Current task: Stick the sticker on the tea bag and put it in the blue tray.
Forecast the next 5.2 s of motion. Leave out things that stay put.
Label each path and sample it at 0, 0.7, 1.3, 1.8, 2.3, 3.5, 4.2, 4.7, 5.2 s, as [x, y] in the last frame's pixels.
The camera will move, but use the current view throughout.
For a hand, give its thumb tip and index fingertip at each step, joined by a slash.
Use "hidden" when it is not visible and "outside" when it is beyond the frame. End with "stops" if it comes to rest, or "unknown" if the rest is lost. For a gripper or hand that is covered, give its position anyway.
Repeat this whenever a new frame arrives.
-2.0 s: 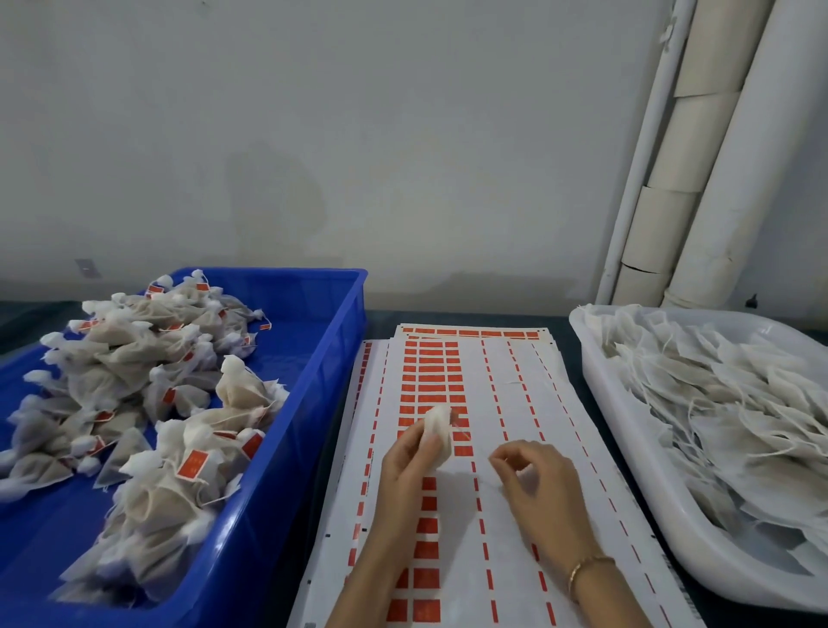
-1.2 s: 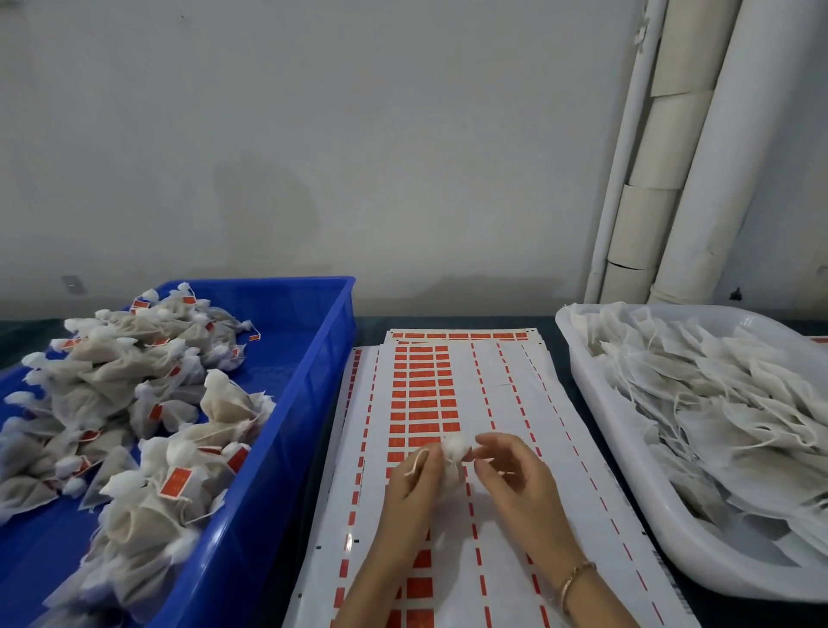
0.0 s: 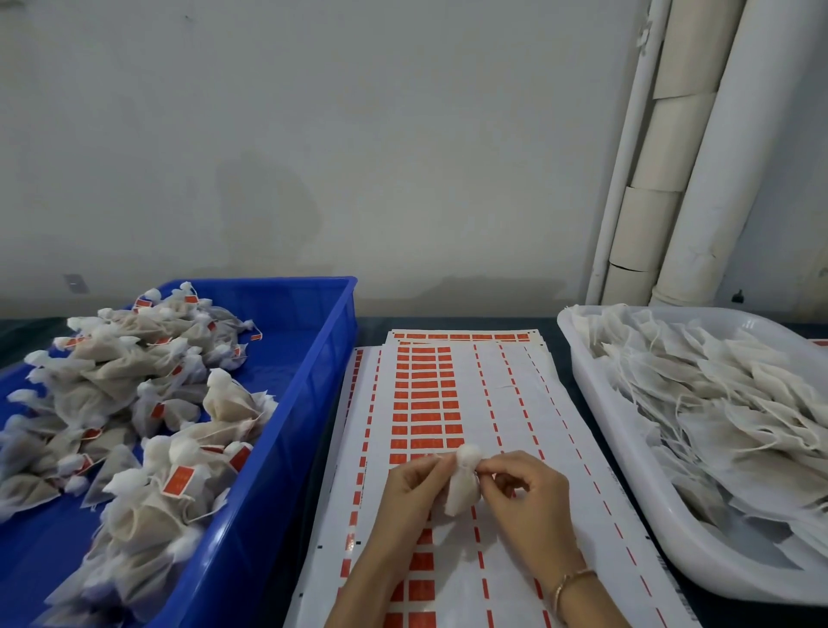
white drawstring tea bag: [463, 482] [455, 491] [450, 503] [451, 504] [465, 489] [448, 482] [448, 488] [447, 485] [448, 499]
left hand: [456, 456]/[471, 466] [462, 465]/[464, 462] [456, 475]/[465, 476] [459, 472]/[464, 472] [466, 461]/[471, 450] [460, 456]/[442, 440] [468, 469]/[450, 447] [458, 460]/[445, 443] [453, 468]/[464, 462]
right hand: [476, 475]/[470, 463] [461, 481]/[459, 457] [447, 490]/[447, 463] [447, 487]/[451, 471] [473, 468]/[474, 472] [464, 471]/[466, 461] [460, 474]/[463, 471] [470, 463]/[457, 472] [486, 455]/[481, 462]

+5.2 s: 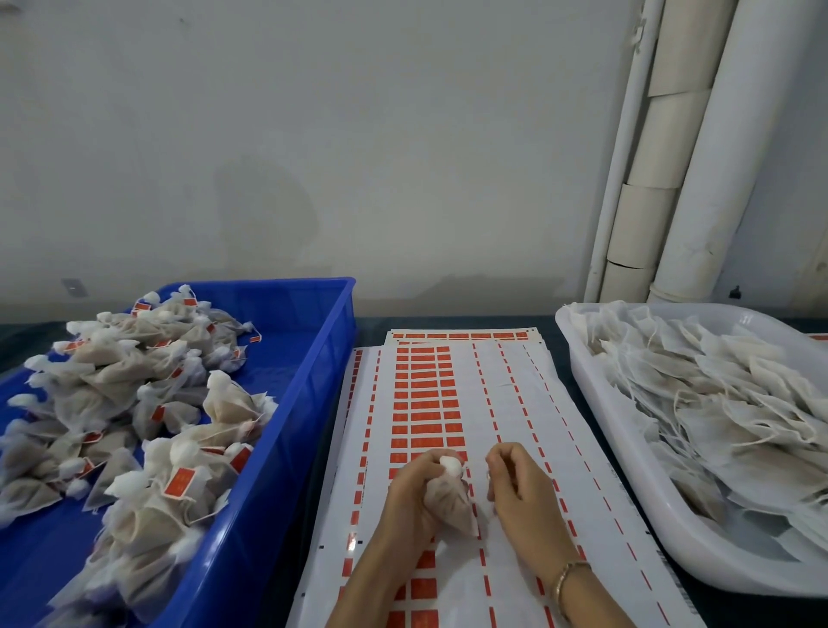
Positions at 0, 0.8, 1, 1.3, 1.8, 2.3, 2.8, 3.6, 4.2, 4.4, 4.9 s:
white drawstring tea bag: [449, 497] [422, 447] [417, 444] hidden hidden hidden hidden [397, 434] [420, 440] stops
small red sticker: hidden [454, 456] [454, 456] [454, 456] [454, 456] [457, 458] [458, 453] [422, 415] [457, 437] [455, 429] [475, 422]
left hand: [453, 467]/[464, 461] [431, 433]/[437, 445] [434, 435]/[443, 418] [469, 458]/[462, 425] [471, 461]/[465, 441] [471, 457]/[463, 443] [465, 453]/[462, 448] [420, 405]/[415, 404] [458, 429]/[459, 432] [452, 420]/[466, 411] [450, 428]/[448, 426]
right hand: [485, 453]/[481, 460] [461, 441]/[459, 428] [457, 467]/[463, 419] [463, 472]/[464, 424] [463, 468]/[466, 430] [463, 468]/[467, 430] [463, 471]/[468, 431] [460, 477]/[468, 433] [456, 447]/[455, 441] [465, 440]/[465, 443] [485, 427]/[485, 427]

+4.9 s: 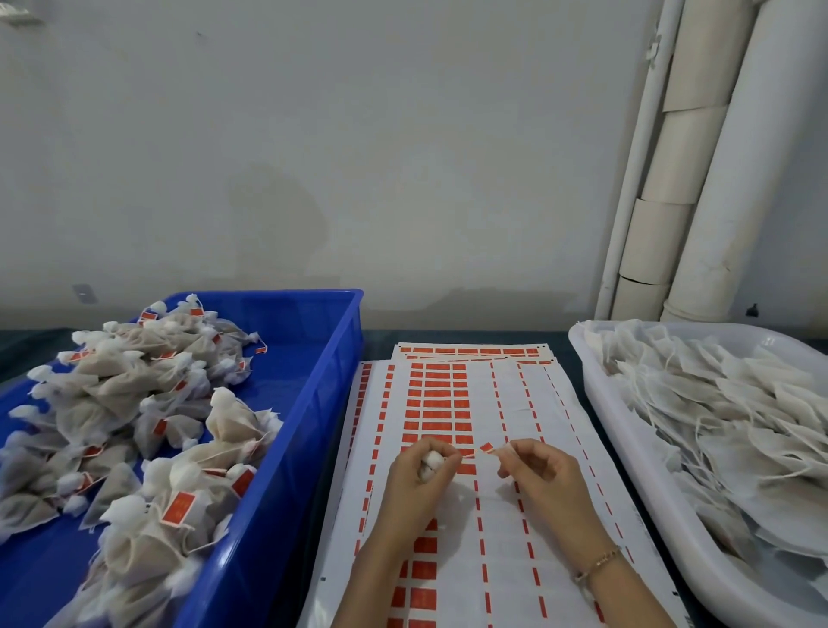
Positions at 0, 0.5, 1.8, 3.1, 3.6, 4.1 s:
white drawstring tea bag: [431, 466] [463, 489] [452, 483] [440, 478] [434, 491] [434, 491]
small red sticker: [488, 448] [512, 441] [492, 472] [481, 473] [477, 469] [475, 470]
left hand: [460, 451]/[457, 449] [502, 487]/[503, 486] [489, 471]/[492, 471] [476, 459]/[481, 472] [462, 452]/[468, 469] [464, 452]/[469, 463]
right hand: [497, 451]/[497, 450] [518, 436]/[516, 439] [487, 467]/[486, 476] [489, 466]/[487, 457] [480, 479]/[478, 462] [486, 480]/[481, 469]

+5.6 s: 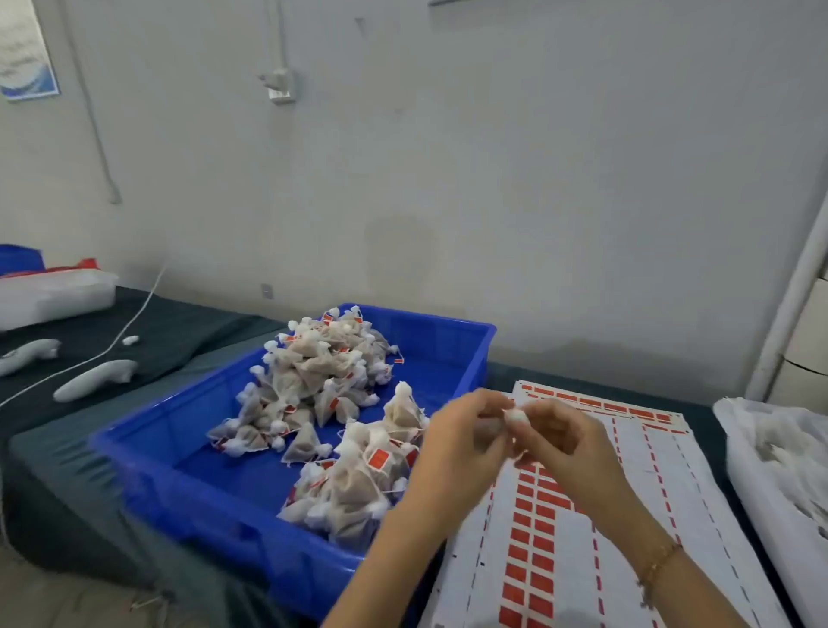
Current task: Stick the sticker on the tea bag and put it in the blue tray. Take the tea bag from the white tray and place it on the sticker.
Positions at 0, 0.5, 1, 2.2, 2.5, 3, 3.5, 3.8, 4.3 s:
white drawstring tea bag: [507, 425] [410, 413] stops
white drawstring tea bag: hidden hidden hidden outside outside outside [734, 499] [594, 540] [573, 545]
left hand: [518, 425]/[516, 400] [411, 407]/[409, 392] [659, 436]/[666, 428] outside outside outside [766, 475]/[758, 477] [586, 490]/[595, 515] [596, 508]/[589, 502]
right hand: [511, 424]/[508, 414] [412, 401]/[416, 385] [613, 470]/[607, 467] outside outside outside [751, 444]/[753, 444] [619, 496]/[613, 495] [604, 525]/[596, 518]

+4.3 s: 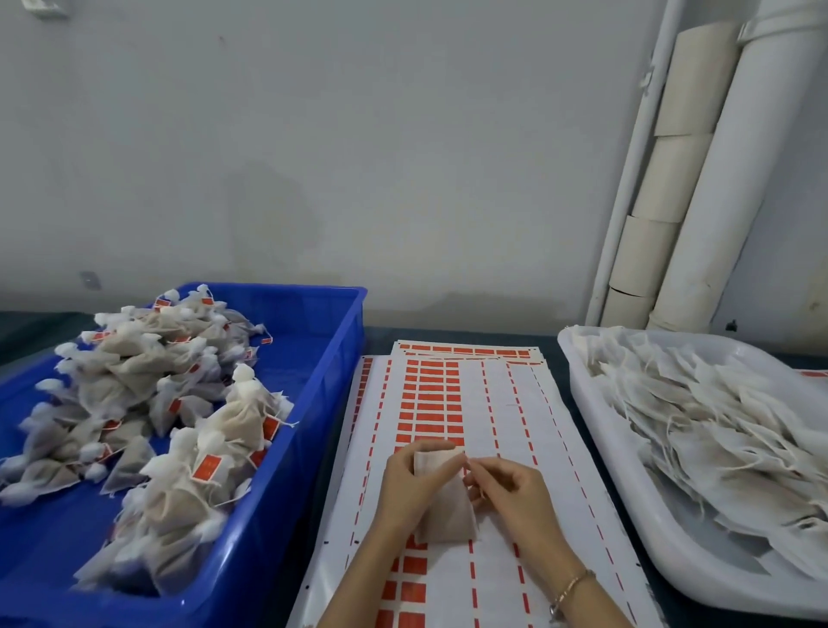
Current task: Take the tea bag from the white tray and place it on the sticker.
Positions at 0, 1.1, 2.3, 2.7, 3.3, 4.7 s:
white drawstring tea bag: [444, 496] [450, 513] [473, 489] [445, 471] [436, 454] [451, 487]
left hand: [462, 455]/[456, 450] [453, 464]/[463, 467] [466, 463]/[473, 463] [455, 461]/[462, 457] [450, 458]/[448, 448] [449, 458]/[452, 462]
right hand: [470, 468]/[463, 463] [478, 470]/[477, 469] [542, 435]/[530, 428] [526, 455]/[521, 458] [467, 488]/[471, 492] [472, 481]/[474, 477]

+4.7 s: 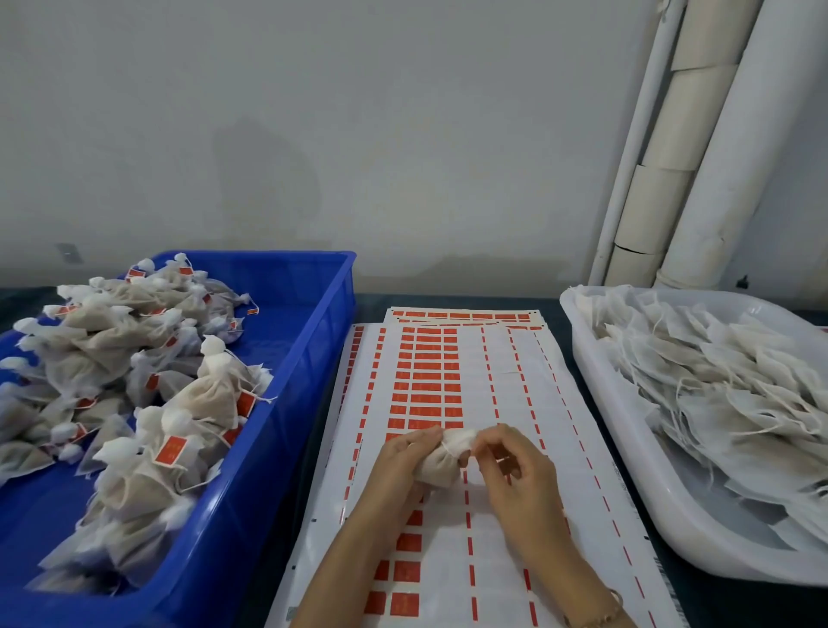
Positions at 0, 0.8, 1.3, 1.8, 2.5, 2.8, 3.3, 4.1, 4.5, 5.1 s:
white drawstring tea bag: [445, 458] [470, 460] [445, 485] [456, 468] [446, 459] [440, 455] [406, 418] hidden hidden hidden
left hand: [443, 429]/[446, 432] [453, 433]/[469, 430] [460, 451]/[473, 448] [481, 450]/[479, 421] [483, 458]/[473, 438] [464, 435]/[462, 444] [425, 403]/[439, 408] [465, 432]/[462, 409] [464, 434]/[463, 413] [465, 440]/[456, 408]
right hand: [467, 452]/[469, 449] [472, 463]/[477, 441] [455, 477]/[453, 457] [457, 460]/[461, 451] [506, 439]/[511, 440] [505, 436]/[512, 436] [468, 420]/[468, 395] [461, 439]/[467, 400] [469, 439]/[469, 405] [462, 444]/[465, 407]

